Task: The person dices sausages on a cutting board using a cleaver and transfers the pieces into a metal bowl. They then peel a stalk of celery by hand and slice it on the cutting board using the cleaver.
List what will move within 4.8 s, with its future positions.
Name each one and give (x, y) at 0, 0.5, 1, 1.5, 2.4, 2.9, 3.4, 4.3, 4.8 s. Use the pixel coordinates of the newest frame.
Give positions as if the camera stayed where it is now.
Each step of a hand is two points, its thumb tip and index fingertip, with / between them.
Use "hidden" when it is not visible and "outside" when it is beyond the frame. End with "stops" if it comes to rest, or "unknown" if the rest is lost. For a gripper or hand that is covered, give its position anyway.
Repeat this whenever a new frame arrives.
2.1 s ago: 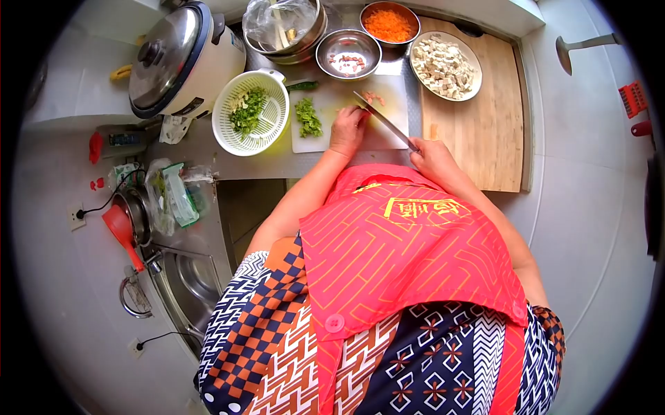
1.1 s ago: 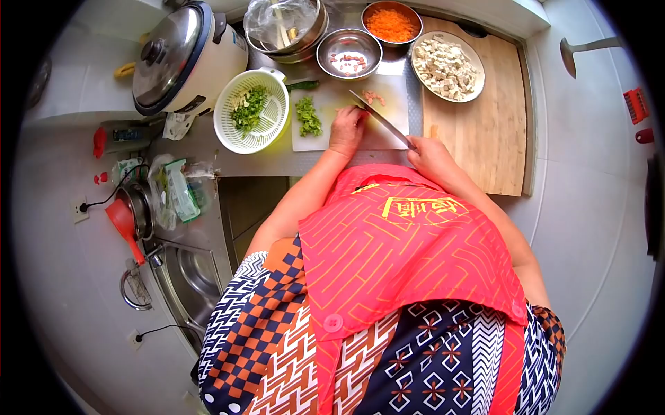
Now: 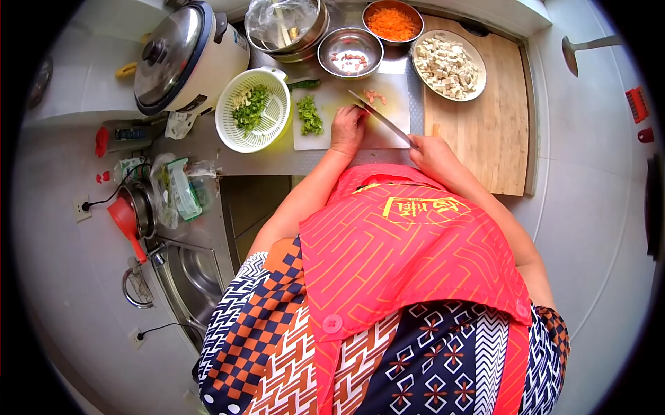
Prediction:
steel cleaver: (381, 118) (381, 120) (377, 122) (384, 111) (385, 73) (378, 88) (383, 118) stops
left hand: (365, 116)/(366, 113) (366, 116)/(366, 113) (357, 123)/(360, 117) (344, 108)/(355, 100) (349, 66)/(364, 60) (324, 54)/(328, 43) (365, 116)/(364, 115) stops
right hand: (414, 150)/(406, 143) (413, 150)/(407, 145) (404, 151)/(405, 138) (415, 142)/(409, 118) (415, 94)/(401, 78) (420, 113)/(409, 95) (416, 152)/(411, 137) (410, 148)/(402, 143) (416, 151)/(408, 144)

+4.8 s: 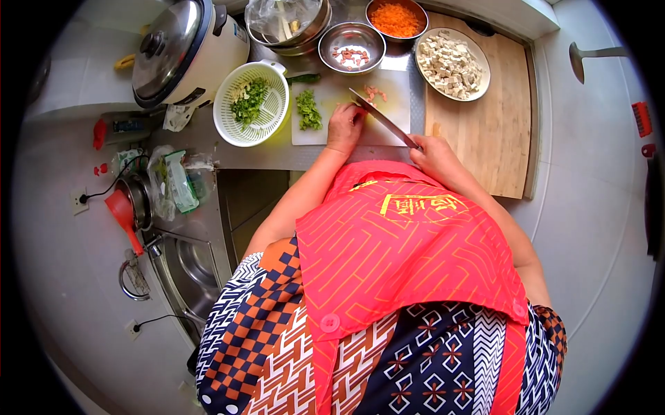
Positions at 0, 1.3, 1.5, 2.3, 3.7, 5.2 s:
steel cleaver: (381, 117) (382, 119) (379, 119) (379, 118) (376, 100) (380, 79)
left hand: (362, 114)/(363, 111) (363, 114)/(362, 113) (362, 115)/(361, 113) (360, 116)/(361, 114) (313, 102)/(320, 91) (340, 54)/(349, 43)
right hand: (415, 150)/(407, 143) (414, 152)/(407, 147) (409, 149)/(403, 144) (411, 150)/(403, 142) (412, 137)/(406, 115) (414, 102)/(400, 88)

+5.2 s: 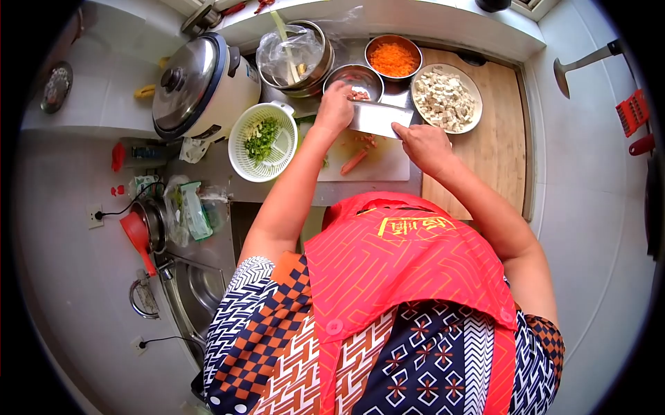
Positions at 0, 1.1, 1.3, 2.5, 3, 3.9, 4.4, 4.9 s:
steel cleaver: (378, 119) (377, 158) stops
left hand: (343, 97)/(350, 86) (362, 154)/(361, 152) (362, 154)/(362, 151) (360, 157)/(361, 154) stops
right hand: (409, 139)/(396, 127) (409, 188)/(404, 176) (408, 188)/(401, 179) (409, 186)/(401, 182) (405, 183)/(397, 179) (407, 183)/(398, 180) (406, 181)/(399, 178) (411, 186)/(404, 181)

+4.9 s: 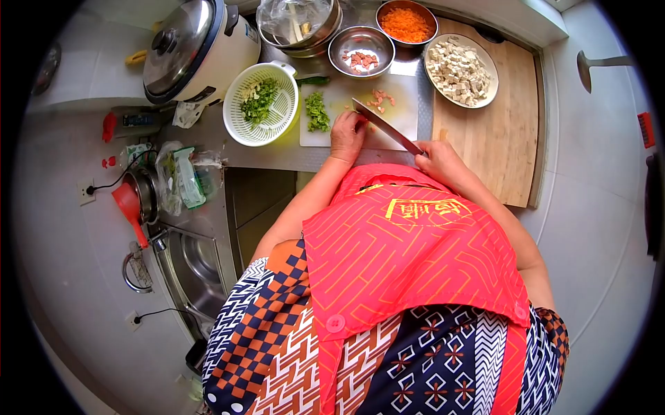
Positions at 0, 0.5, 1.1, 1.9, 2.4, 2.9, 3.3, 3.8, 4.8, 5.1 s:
steel cleaver: (386, 126) (379, 125) (381, 104) (387, 87) (395, 135) (403, 120) (393, 122) (392, 124) stops
left hand: (365, 123)/(363, 121) (362, 123)/(361, 120) (315, 98)/(324, 91) (342, 52)/(352, 42) (361, 131)/(354, 122) (367, 123)/(360, 119) (371, 119)/(368, 114) stops
right hand: (420, 158)/(412, 151) (413, 154)/(404, 148) (425, 136)/(414, 114) (430, 114)/(419, 97) (440, 159)/(429, 147) (443, 143)/(435, 134) (436, 151)/(427, 140) (430, 151)/(421, 141) (424, 155)/(416, 142) (424, 155)/(416, 141)

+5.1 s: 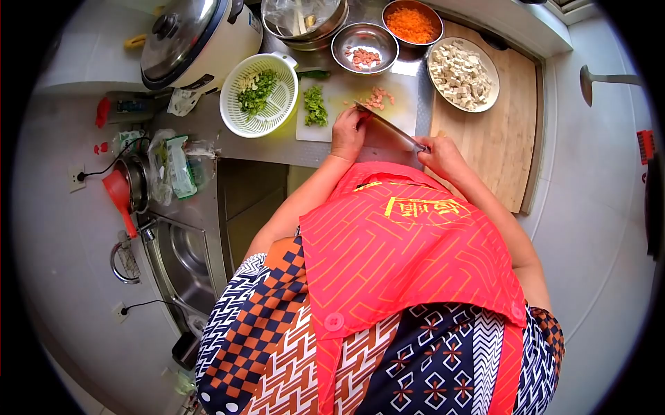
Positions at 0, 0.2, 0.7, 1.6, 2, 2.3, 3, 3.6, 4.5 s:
pink sausage: (362, 119) (362, 120) (361, 120) (360, 122) (356, 125) (358, 124) (356, 125) (354, 131) (357, 126)
right hand: (421, 155)/(414, 141) (425, 153)/(414, 141) (420, 156)/(412, 141) (423, 157)/(414, 145) (416, 156)/(409, 141) (416, 155)/(409, 142) (415, 156)/(408, 143) (410, 161)/(408, 143) (407, 143)/(405, 128)

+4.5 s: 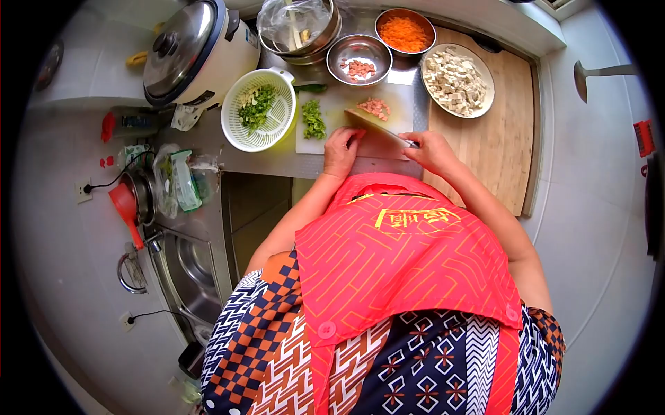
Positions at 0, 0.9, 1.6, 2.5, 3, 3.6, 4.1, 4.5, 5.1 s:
pink sausage: (353, 138) (365, 126) (362, 129) (359, 132) (360, 132) (358, 133) (359, 133) (358, 133) (354, 137)
left hand: (358, 137)/(359, 132) (368, 127)/(369, 124) (365, 130)/(368, 124) (363, 131)/(366, 122) (366, 131)/(367, 126) (363, 133)/(364, 127) (364, 132)/(365, 127) (363, 132)/(364, 127) (360, 136)/(359, 127)
right hand: (403, 152)/(401, 138) (413, 163)/(411, 149) (408, 160)/(405, 146) (406, 162)/(401, 147) (414, 167)/(409, 153) (404, 160)/(400, 147) (410, 165)/(405, 150) (412, 166)/(406, 152) (408, 164)/(403, 147)

